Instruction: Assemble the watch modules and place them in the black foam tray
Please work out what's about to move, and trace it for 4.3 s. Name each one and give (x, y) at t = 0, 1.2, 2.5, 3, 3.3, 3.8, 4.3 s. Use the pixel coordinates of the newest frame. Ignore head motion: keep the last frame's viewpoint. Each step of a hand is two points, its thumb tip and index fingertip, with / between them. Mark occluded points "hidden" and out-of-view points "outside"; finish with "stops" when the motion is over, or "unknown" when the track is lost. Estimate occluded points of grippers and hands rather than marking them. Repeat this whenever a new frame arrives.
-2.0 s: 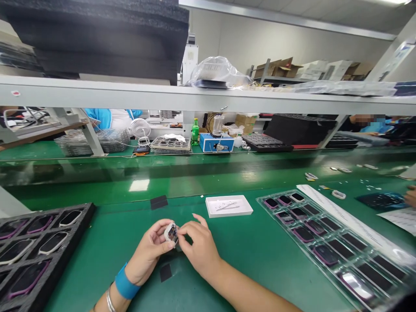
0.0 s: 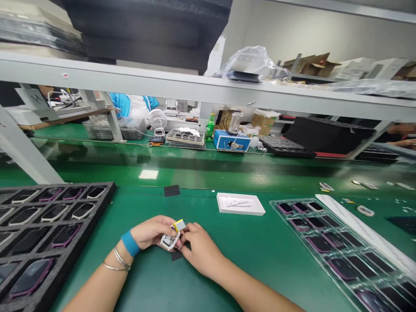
white watch module with yellow-edged battery: (170, 240) (177, 227) (184, 229) (183, 226) (182, 222) (186, 225) (190, 228)
small black adhesive pad: (179, 254) (185, 231) hidden hidden hidden hidden hidden
left hand: (177, 235)/(182, 234) (185, 219)/(186, 219) (189, 227)/(193, 220) (186, 225)/(191, 216) (185, 220)/(189, 212) (191, 225)/(197, 219) (194, 233)/(197, 225)
right hand: (180, 247)/(177, 249) (189, 229)/(191, 230) (192, 217)/(189, 218) (187, 223)/(183, 225) (186, 227)/(183, 229) (185, 234)/(181, 213) (180, 240)/(179, 215)

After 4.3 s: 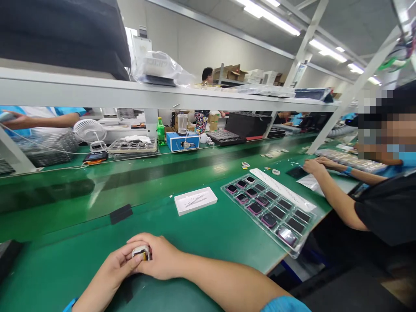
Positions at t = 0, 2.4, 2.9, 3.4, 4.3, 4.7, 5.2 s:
white watch module with yellow-edged battery: (246, 166) (239, 165) (225, 163) (207, 160) (128, 242) (127, 247) (129, 246)
right hand: (131, 273)/(127, 243) (237, 164)/(239, 164) unknown

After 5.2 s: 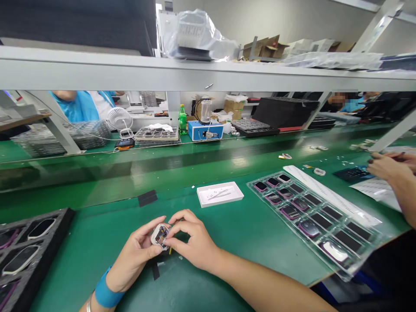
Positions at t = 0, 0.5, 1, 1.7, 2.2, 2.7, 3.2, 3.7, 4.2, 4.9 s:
white watch module with yellow-edged battery: (161, 236) (161, 234) (159, 233) (161, 232) (154, 231) (168, 243) (147, 229) (148, 230) (151, 233) (159, 241)
small black adhesive pad: (155, 270) (155, 270) (155, 270) (155, 270) (155, 270) (155, 270) (155, 270) (156, 273) (157, 237) hidden
left hand: (163, 243)/(164, 218) (163, 240)/(163, 216) (157, 234)/(159, 211) (162, 234)/(162, 214) (152, 232)/(156, 217) (171, 241)/(175, 230) (154, 223)/(154, 218) (154, 223)/(153, 222) (158, 225)/(157, 220) (167, 230)/(166, 230)
right hand: (166, 243)/(166, 241) (166, 241)/(166, 240) (187, 208)/(184, 210) (170, 231)/(169, 234) (171, 240)/(172, 227) (171, 229)/(164, 222) (161, 250)/(159, 251) (154, 267)/(156, 268) (162, 242)/(162, 246) (164, 238)/(167, 236)

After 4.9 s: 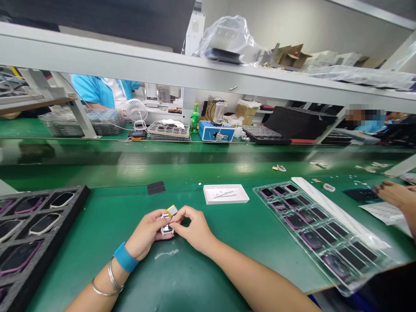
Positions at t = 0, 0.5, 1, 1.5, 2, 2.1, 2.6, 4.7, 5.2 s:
white watch module with yellow-edged battery: (167, 226) (167, 226) (166, 227) (171, 224) (168, 218) (168, 218) (172, 217) hidden hidden
clear film sheet with black pads: (156, 187) (156, 187) (156, 187) (156, 187) (156, 187) (156, 187) (156, 187) (120, 246) (122, 230)
left hand: (175, 218)/(174, 218) (175, 218)/(174, 218) (175, 218)/(173, 217) (177, 224)/(178, 215) (169, 219)/(174, 209) (170, 217)/(173, 208) (176, 219)/(177, 207) unknown
right hand: (172, 224)/(174, 223) (172, 225)/(173, 224) (172, 224)/(174, 211) (177, 213)/(175, 214) (173, 221)/(166, 224) (172, 222)/(167, 224) (174, 220)/(174, 203) (145, 265)/(153, 232) (147, 245)/(147, 226)

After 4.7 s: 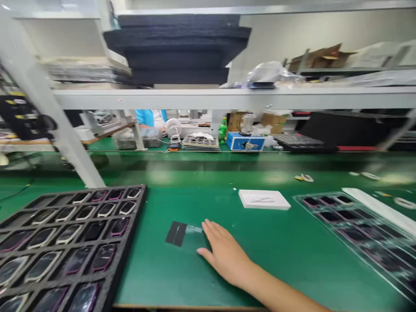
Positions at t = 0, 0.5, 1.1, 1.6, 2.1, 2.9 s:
clear film sheet with black pads: (176, 233) (174, 221) (189, 275) stops
right hand: (202, 248)/(202, 225) (200, 234)/(196, 220) (189, 239)/(185, 232) (195, 233)/(190, 225) (190, 242)/(190, 222) (190, 241)/(189, 223)

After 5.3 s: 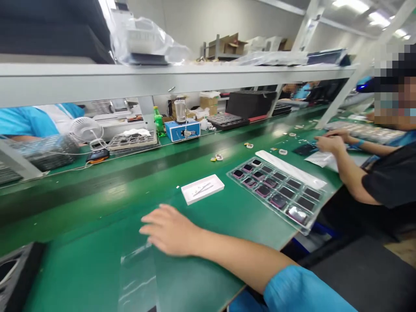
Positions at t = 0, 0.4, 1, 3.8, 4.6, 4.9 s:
white watch module with yellow-edged battery: (218, 158) (218, 158) (218, 158) (218, 158) (143, 234) (136, 238)
metal tweezers: (203, 189) (203, 189) (174, 204) (200, 187) stops
right hand: (152, 237)/(145, 229) (210, 183)/(206, 186) (172, 197)/(172, 193) (217, 159)/(218, 157) (159, 234)/(145, 222) (163, 235)/(149, 223)

